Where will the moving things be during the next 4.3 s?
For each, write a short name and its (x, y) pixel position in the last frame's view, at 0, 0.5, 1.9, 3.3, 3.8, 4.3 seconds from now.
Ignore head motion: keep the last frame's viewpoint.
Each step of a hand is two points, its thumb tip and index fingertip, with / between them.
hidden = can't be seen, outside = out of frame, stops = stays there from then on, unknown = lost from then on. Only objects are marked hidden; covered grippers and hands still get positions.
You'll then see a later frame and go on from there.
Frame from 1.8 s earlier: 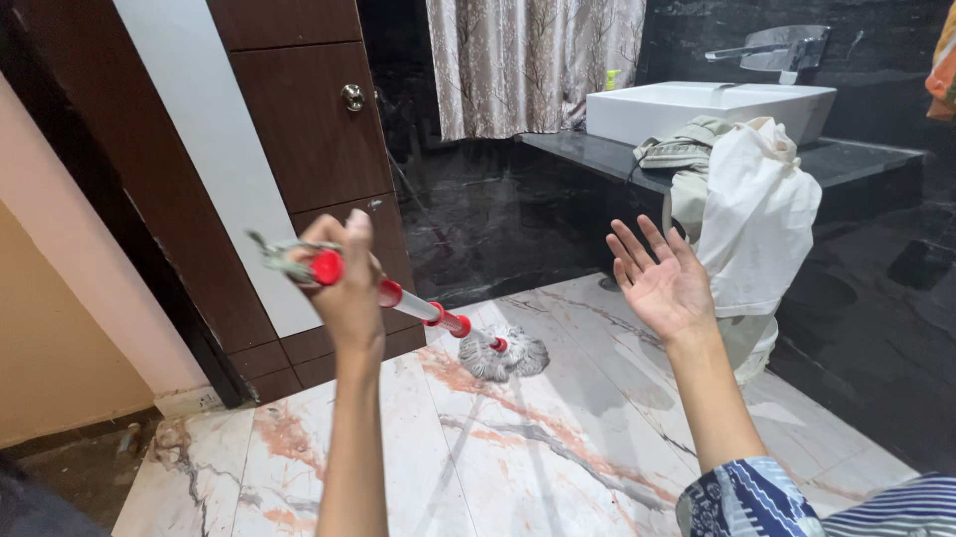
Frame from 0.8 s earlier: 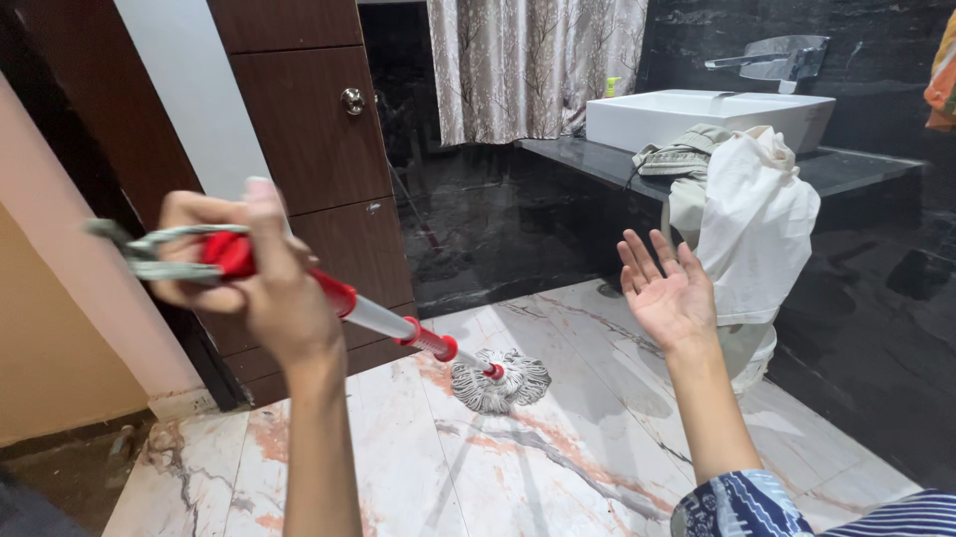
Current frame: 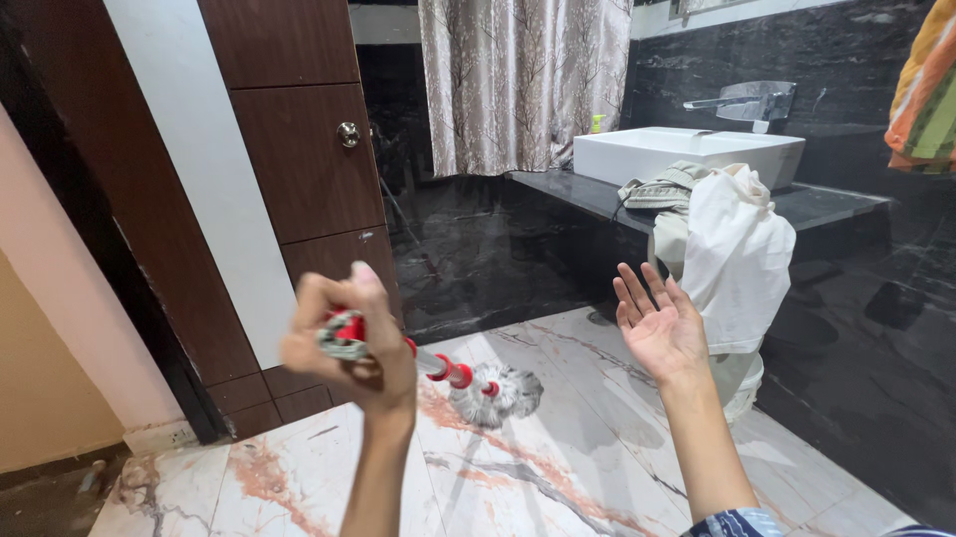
red and silver string mop: (442, 367) (422, 356) (443, 345) (449, 349) (429, 350) (434, 352)
left hand: (363, 270)/(375, 317) (340, 256)/(347, 296) (426, 287)/(419, 325) (420, 307)/(416, 341) (353, 256)/(358, 301) (372, 283)/(373, 324)
right hand: (667, 277)/(645, 266) (655, 282)/(635, 271) (657, 285)/(640, 275) (658, 292)/(641, 282) stops

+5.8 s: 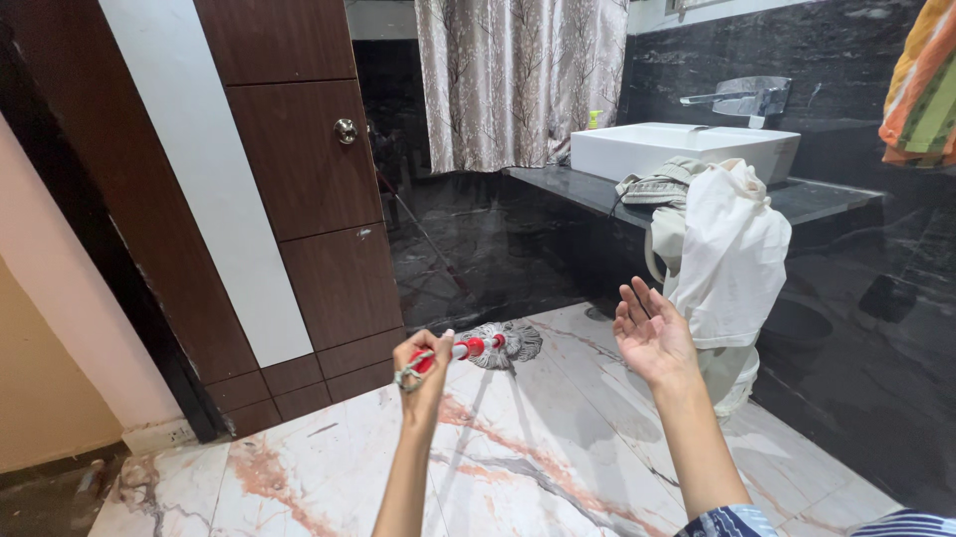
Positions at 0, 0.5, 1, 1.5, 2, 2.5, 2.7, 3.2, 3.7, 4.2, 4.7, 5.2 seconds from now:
red and silver string mop: (462, 351) (439, 351) (426, 366) (445, 354) (409, 365) (434, 352) (453, 350) (439, 337) (414, 333) (438, 341) (446, 336) (437, 348)
left hand: (450, 327)/(444, 355) (364, 246)/(374, 296) (350, 276)/(361, 322) (407, 309)/(414, 354) (285, 257)/(312, 308) (353, 263)/(360, 310) (400, 288)/(401, 331) (383, 294)/(384, 320) (306, 238)/(329, 277) (376, 239)/(383, 284) (399, 301)/(403, 321) (365, 218)/(367, 271)
right hand: (651, 290)/(635, 282) (651, 290)/(636, 281) (644, 294)/(629, 286) (641, 292)/(626, 283) (644, 286)/(630, 279) (671, 270)/(627, 260) (679, 209)/(631, 208) (686, 178)/(628, 178) (706, 163)/(651, 165) (707, 149)/(650, 150) (706, 140)/(647, 143) (711, 139)/(651, 143)

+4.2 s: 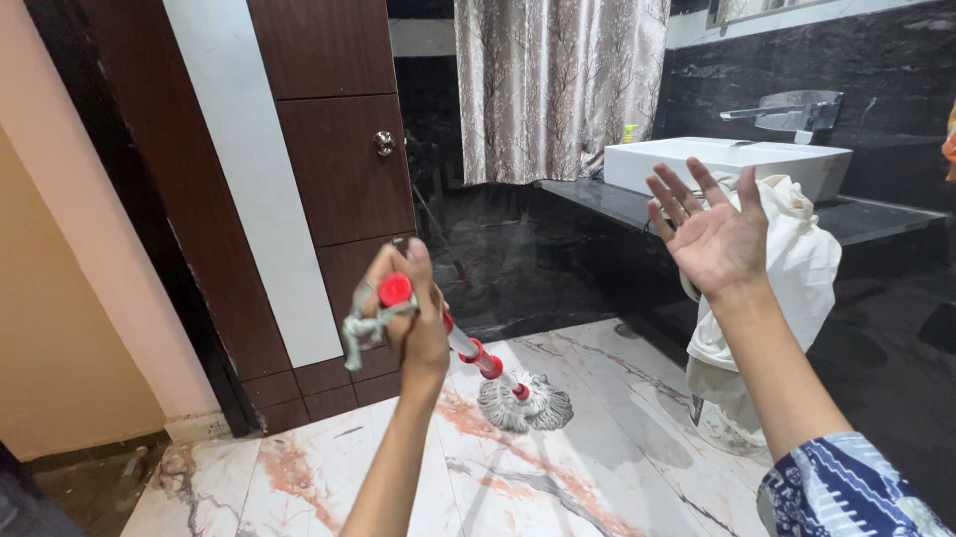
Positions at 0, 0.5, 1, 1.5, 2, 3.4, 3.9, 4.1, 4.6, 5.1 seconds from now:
red and silver string mop: (471, 351) (474, 344) (471, 358) (501, 347) (501, 348) (530, 347) (615, 308) (576, 327) (597, 298) (620, 311)
left hand: (415, 247)/(419, 291) (430, 307)/(432, 327) (407, 227)/(406, 279) (507, 335)/(482, 351) (499, 257)/(484, 301) (582, 273)/(538, 222) (422, 224)/(436, 235) (408, 234)/(432, 242) (388, 239)/(407, 243) (397, 245)/(410, 251)
right hand: (754, 166)/(692, 165) (754, 157)/(689, 158) (759, 156)/(694, 158) (744, 160)/(687, 162) (744, 158)/(692, 159) (516, 287)/(522, 273) (703, 193)/(702, 234) (616, 266)/(630, 297) (700, 194)/(675, 221) (697, 218)/(698, 246)

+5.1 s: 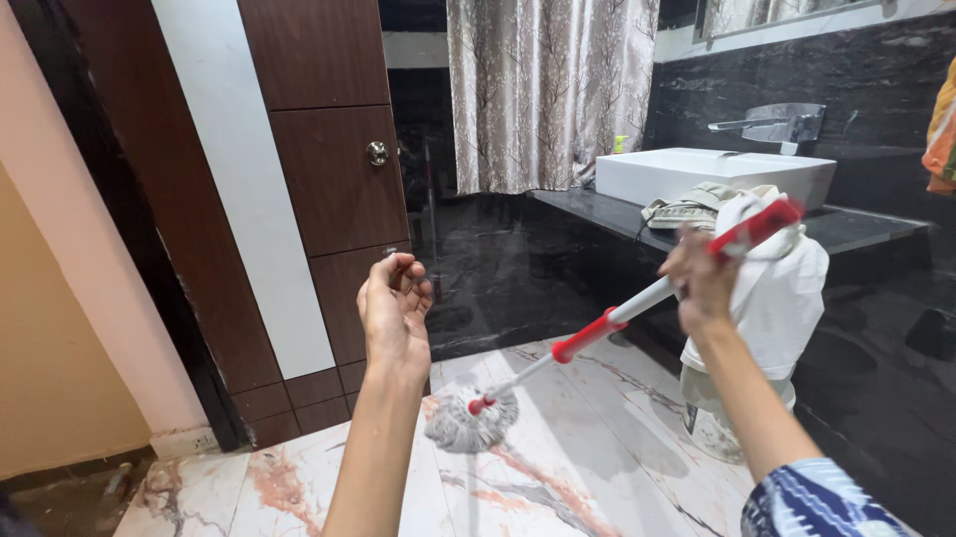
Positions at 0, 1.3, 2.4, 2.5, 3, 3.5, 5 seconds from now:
red and silver string mop: (612, 321) (574, 324) (572, 323) (559, 326) (606, 311) (599, 322) (542, 340)
right hand: (687, 229)/(688, 256) (658, 261)/(653, 274) (624, 244)/(644, 272) (604, 277)/(625, 301) (714, 185)/(712, 196) (712, 215)/(692, 234) (575, 315)/(590, 336)

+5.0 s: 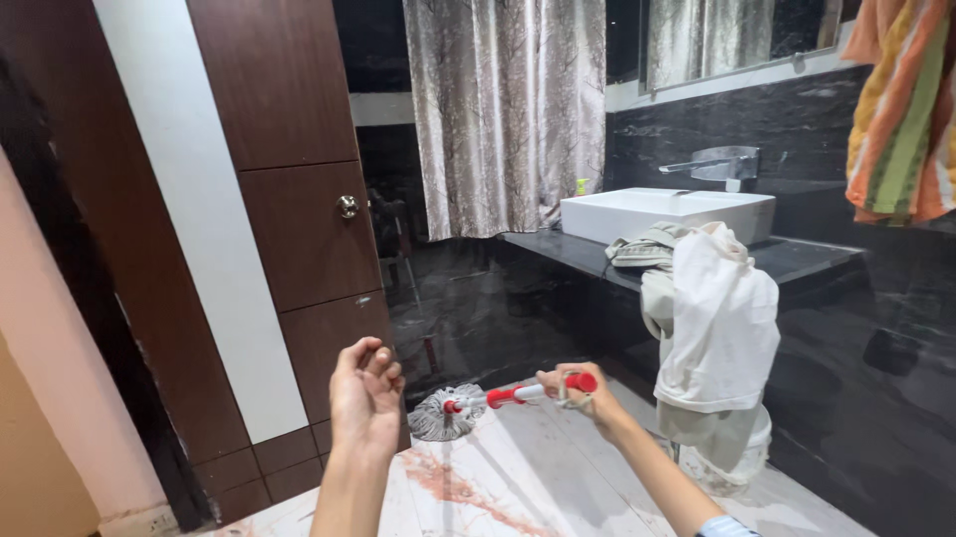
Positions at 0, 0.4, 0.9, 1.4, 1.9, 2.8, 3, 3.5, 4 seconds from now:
red and silver string mop: (517, 395) (595, 367) (590, 371) (531, 391) (622, 370) (581, 372) (634, 373) (556, 403) (617, 368)
right hand: (546, 368)/(563, 387) (723, 233)/(711, 233) (683, 261)/(691, 262) (576, 353)/(587, 364) (749, 212)/(748, 246) (664, 269)/(660, 270) (757, 224)/(769, 249) (618, 360)/(627, 378) (722, 243)/(719, 244)

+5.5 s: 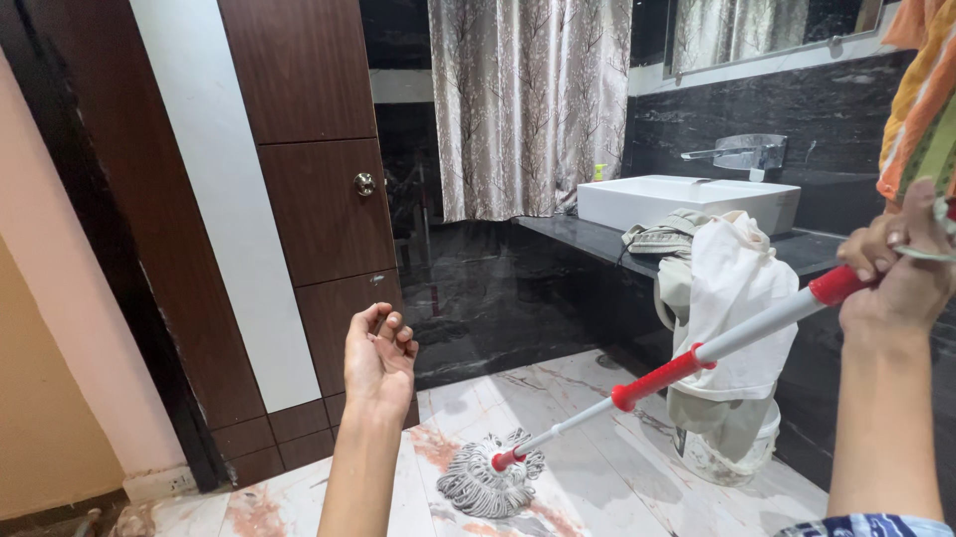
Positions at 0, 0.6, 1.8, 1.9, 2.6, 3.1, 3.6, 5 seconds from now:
red and silver string mop: (696, 358) (559, 382) (539, 391) (545, 378) (652, 362) (552, 380) (657, 359) (628, 369)
right hand: (914, 199)/(897, 256) (623, 342)/(632, 366) (588, 395)/(594, 397) (598, 375)/(606, 379) (798, 260)/(795, 290) (600, 357)/(613, 373) (821, 209)/(811, 247) (784, 203)/(777, 220)

